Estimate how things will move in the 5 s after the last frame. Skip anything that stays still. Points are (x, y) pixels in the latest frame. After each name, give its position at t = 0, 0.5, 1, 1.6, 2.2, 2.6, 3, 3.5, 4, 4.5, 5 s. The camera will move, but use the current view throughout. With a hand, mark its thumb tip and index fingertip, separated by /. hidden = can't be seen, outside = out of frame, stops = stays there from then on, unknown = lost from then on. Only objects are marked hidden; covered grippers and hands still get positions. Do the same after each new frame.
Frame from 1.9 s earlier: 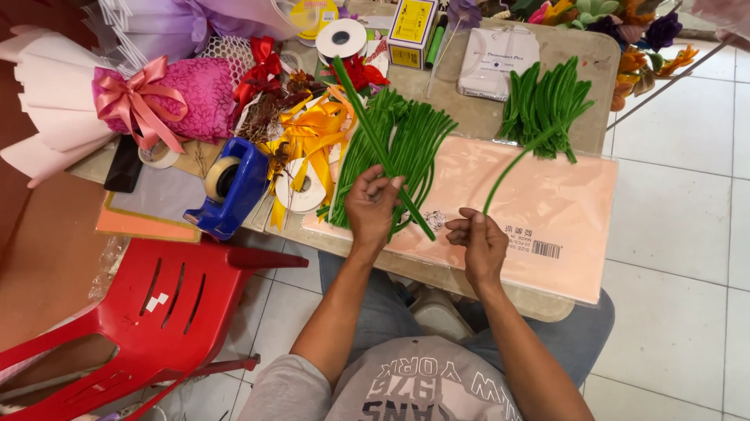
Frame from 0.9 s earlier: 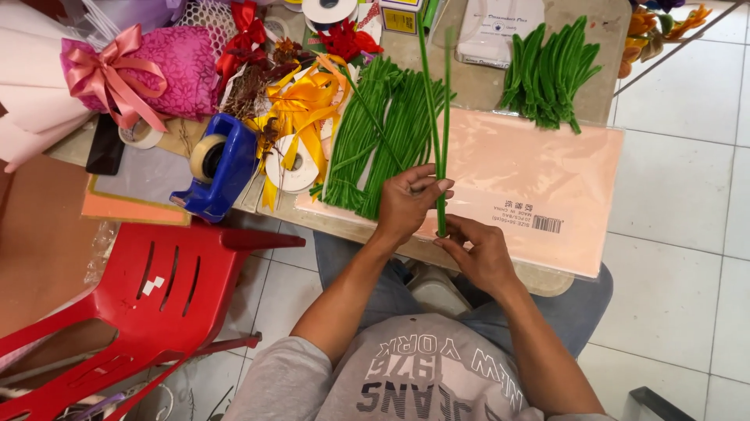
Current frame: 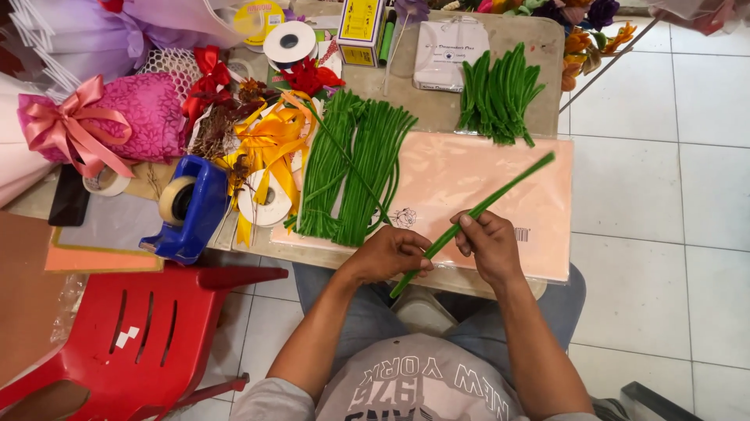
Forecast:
bunch of green pipe cleaners: (471, 216) (465, 222) (446, 236) (448, 229) (442, 226) (442, 244) (446, 236) (444, 237) (449, 261) (454, 275) (440, 227)
left hand: (426, 265)/(434, 249) (448, 239)/(450, 232) (436, 238)/(436, 239) (445, 231)/(448, 233) (440, 238)/(441, 242) (440, 234)/(438, 234) (436, 230)/(439, 233) (437, 230)/(440, 238) (450, 259)/(435, 264) (449, 267)/(431, 281) (437, 230)/(436, 230)
right hand: (464, 217)/(454, 219) (454, 224)/(448, 224) (453, 240)/(449, 235) (453, 214)/(445, 212) (441, 220)/(429, 218) (446, 234)/(431, 237) (440, 246)/(442, 211) (446, 242)/(440, 234) (451, 262)/(457, 273) (455, 278)/(469, 294) (440, 262)/(434, 263)

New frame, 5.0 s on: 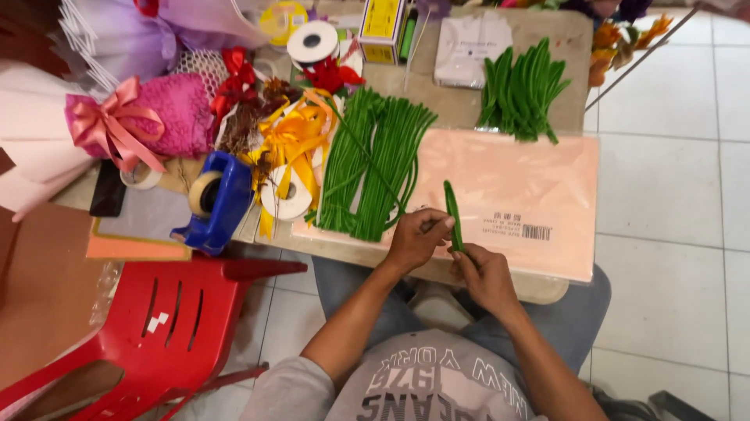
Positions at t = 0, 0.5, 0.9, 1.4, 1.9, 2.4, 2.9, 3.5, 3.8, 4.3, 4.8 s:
bunch of green pipe cleaners: (454, 219) (451, 230) (465, 234) (465, 240) (473, 232) (451, 225) (457, 228) (448, 227) (448, 227) (449, 229) (443, 228)
left hand: (450, 221)/(450, 221) (447, 228)/(446, 217) (443, 242)/(449, 231) (456, 247)/(459, 239) (452, 252)/(460, 246) (443, 224)/(448, 213) (444, 220)/(450, 207) (434, 213)/(438, 193) (439, 217)/(440, 196) (441, 221)/(442, 203) (441, 222)/(445, 204)
right hand: (453, 253)/(447, 254) (449, 251)/(444, 244) (464, 237)/(462, 234) (462, 238)/(465, 231) (486, 222)/(484, 221) (523, 250)/(521, 247) (481, 284)/(474, 283) (472, 279)/(463, 283) (467, 288)/(458, 288) (459, 282)/(449, 281) (453, 281)/(445, 277)

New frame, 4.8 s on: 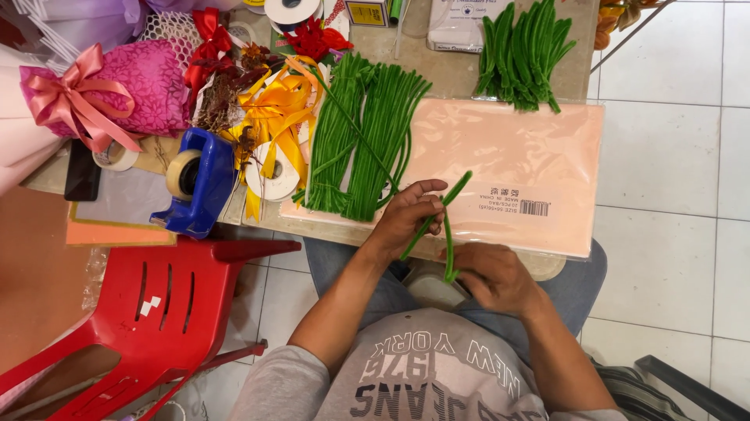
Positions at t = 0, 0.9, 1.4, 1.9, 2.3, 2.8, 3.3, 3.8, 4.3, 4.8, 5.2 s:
bunch of green pipe cleaners: (443, 213) (454, 228) (464, 227) (470, 227) (472, 227) (475, 221) (478, 215) (472, 212) (468, 216) (477, 221) (475, 219)
left hand: (440, 206)/(444, 187) (447, 222)/(457, 202) (451, 240)/(460, 218) (459, 237)/(460, 232) (459, 239)/(460, 235) (469, 229)/(469, 226) (466, 222)/(469, 217) (470, 221)/(471, 221) (468, 226)/(466, 225) (472, 231)/(468, 232) (471, 233)/(469, 233)
right hand: (453, 270)/(444, 266) (467, 228)/(465, 241) (493, 225)/(487, 223) (495, 217)/(484, 218) (498, 211)/(489, 218) (505, 205)/(495, 200) (482, 222)/(489, 214) (471, 229)/(482, 205) (474, 206)/(474, 206) (475, 208)/(471, 217) (473, 214)/(476, 215)

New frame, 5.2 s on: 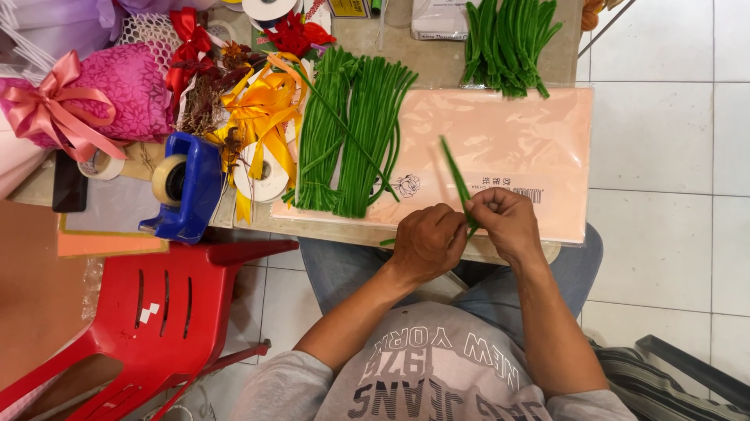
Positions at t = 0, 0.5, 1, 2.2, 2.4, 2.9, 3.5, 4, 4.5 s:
bunch of green pipe cleaners: (468, 208) (467, 208) (474, 211) (478, 202) (485, 206) (479, 204) (468, 205) stops
left hand: (463, 223)/(462, 223) (460, 218)/(456, 212) (463, 220)/(461, 215) (473, 215)/(477, 198) (471, 216)/(481, 210) (474, 215)/(478, 212) (460, 208)/(462, 206) (455, 213)/(460, 211) (456, 215)/(464, 214)
right hand: (465, 203)/(469, 204) (464, 202)/(468, 207) (478, 197)/(481, 206) (492, 191)/(494, 201) (501, 189)/(504, 198) (483, 197)/(481, 193) (483, 206)/(478, 220) (476, 208)/(474, 215) (468, 209)/(473, 219)

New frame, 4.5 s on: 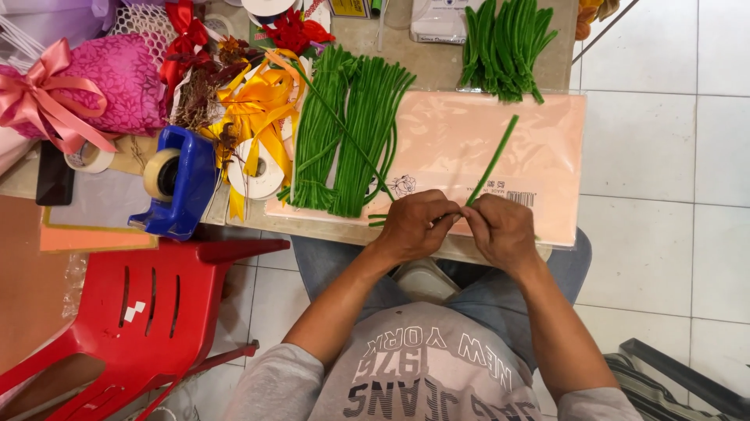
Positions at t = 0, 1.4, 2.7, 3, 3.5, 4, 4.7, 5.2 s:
bunch of green pipe cleaners: (465, 208) (465, 208) (466, 201) (475, 222) (461, 224) (456, 226) (454, 221) (455, 208)
left hand: (453, 214)/(460, 214) (459, 209)/(463, 208) (458, 202)/(459, 197) (458, 209)/(460, 211) (465, 207)/(464, 204) (462, 202)/(463, 201) (455, 192)/(455, 193) (452, 193)/(453, 193)
right hand: (464, 209)/(469, 219) (464, 213)/(475, 193) (469, 193)/(464, 193) (475, 204)/(474, 214) (470, 192)/(464, 193) (466, 194)/(463, 190) (466, 193)/(458, 196) (472, 191)/(460, 198)

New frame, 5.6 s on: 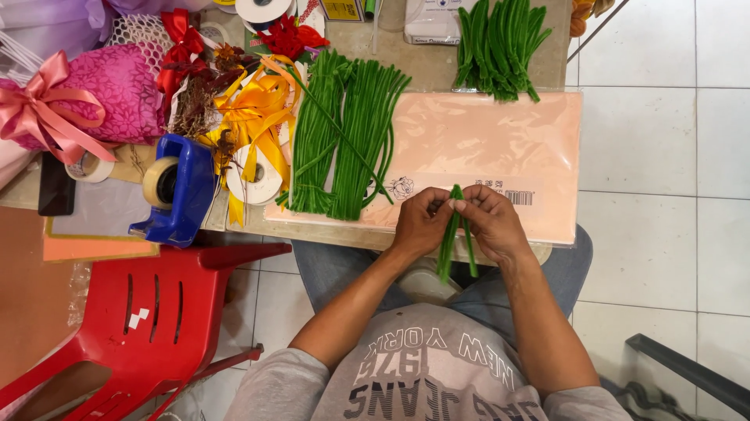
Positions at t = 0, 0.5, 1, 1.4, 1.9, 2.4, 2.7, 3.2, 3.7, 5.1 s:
bunch of green pipe cleaners: (455, 225) (455, 227) (460, 226) (462, 229) (439, 230) (474, 246) (452, 214) (442, 226) (454, 229) (447, 219)
left hand: (453, 201)/(454, 202) (457, 201)/(455, 201) (456, 199)/(457, 196) (456, 198)/(460, 197) (455, 205)/(456, 202) (456, 253)/(463, 247) (456, 211)/(454, 202) (449, 204)/(447, 202) (456, 199)/(453, 194) (454, 199)/(453, 189)
right hand: (457, 202)/(460, 198) (458, 198)/(463, 193) (463, 196)/(460, 191) (460, 197)/(460, 192) (465, 200)/(463, 193) (488, 184)/(482, 190) (469, 198)/(465, 194) (473, 202)/(461, 197) (464, 194)/(454, 191) (469, 201)/(456, 202)

